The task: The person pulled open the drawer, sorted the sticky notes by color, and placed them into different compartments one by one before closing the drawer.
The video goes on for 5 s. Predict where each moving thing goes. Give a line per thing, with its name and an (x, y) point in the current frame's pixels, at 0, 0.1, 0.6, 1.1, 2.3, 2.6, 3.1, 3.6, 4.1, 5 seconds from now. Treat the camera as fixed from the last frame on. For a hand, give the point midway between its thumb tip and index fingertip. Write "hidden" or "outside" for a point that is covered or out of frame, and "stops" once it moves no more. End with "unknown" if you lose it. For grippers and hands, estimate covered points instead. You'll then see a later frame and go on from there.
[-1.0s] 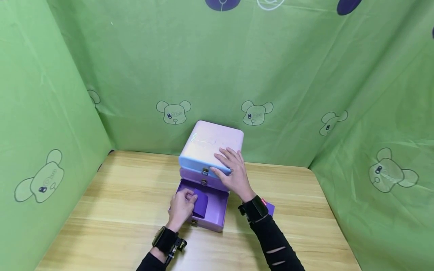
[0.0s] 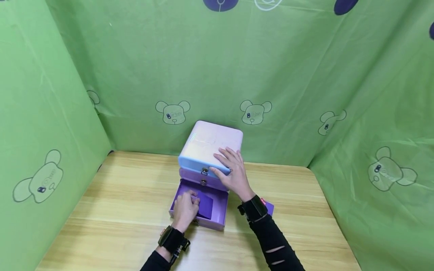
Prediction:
left hand: (210, 197) (210, 197) (210, 195) (207, 184) (211, 165) stops

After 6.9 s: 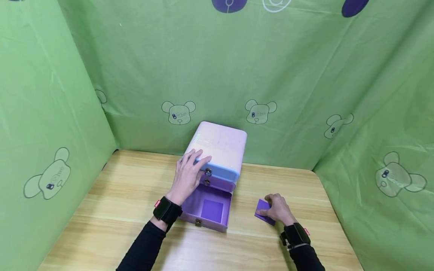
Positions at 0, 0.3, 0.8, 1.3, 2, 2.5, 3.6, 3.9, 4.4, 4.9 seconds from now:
purple sticky note pad: (266, 212) (266, 212) (266, 213) (266, 216) (263, 217) (262, 215) (261, 211) (260, 209) (260, 206) (258, 206)
right hand: (272, 205) (272, 205) (273, 207) (273, 206) (274, 203) (274, 201) (274, 198) (274, 196) stops

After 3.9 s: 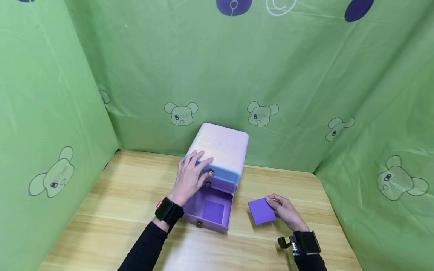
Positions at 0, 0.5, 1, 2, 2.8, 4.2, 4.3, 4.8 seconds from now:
purple sticky note pad: (262, 211) (262, 207) (259, 206) (253, 206) (242, 203) (217, 203) (216, 203) (209, 206)
right hand: (275, 198) (275, 196) (273, 195) (268, 195) (259, 195) (237, 197) (236, 197) (229, 199)

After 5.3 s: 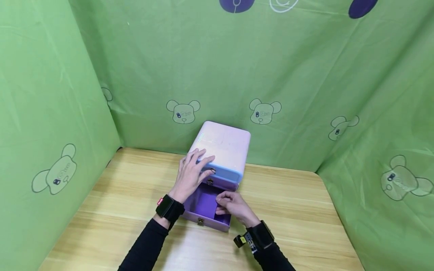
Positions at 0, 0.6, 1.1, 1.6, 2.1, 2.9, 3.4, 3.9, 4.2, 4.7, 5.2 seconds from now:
purple drawer with metal knob: (205, 208) (205, 208) (205, 208) (205, 208) (205, 208) (205, 208) (205, 208) (205, 206) (205, 206) (206, 200) (208, 194)
right hand: (227, 199) (225, 201) (223, 202) (223, 201) (223, 199) (207, 213) (202, 229) (202, 226) (201, 223) (203, 214) (206, 204)

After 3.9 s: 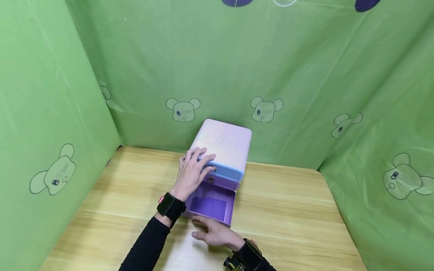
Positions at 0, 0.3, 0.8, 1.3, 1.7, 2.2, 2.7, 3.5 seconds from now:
purple drawer with metal knob: (205, 205) (206, 205) (207, 199) (209, 193) (210, 189) (211, 187) stops
right hand: (203, 225) (202, 222) (204, 213) (207, 203) (209, 198) (210, 195) (212, 194) (213, 193)

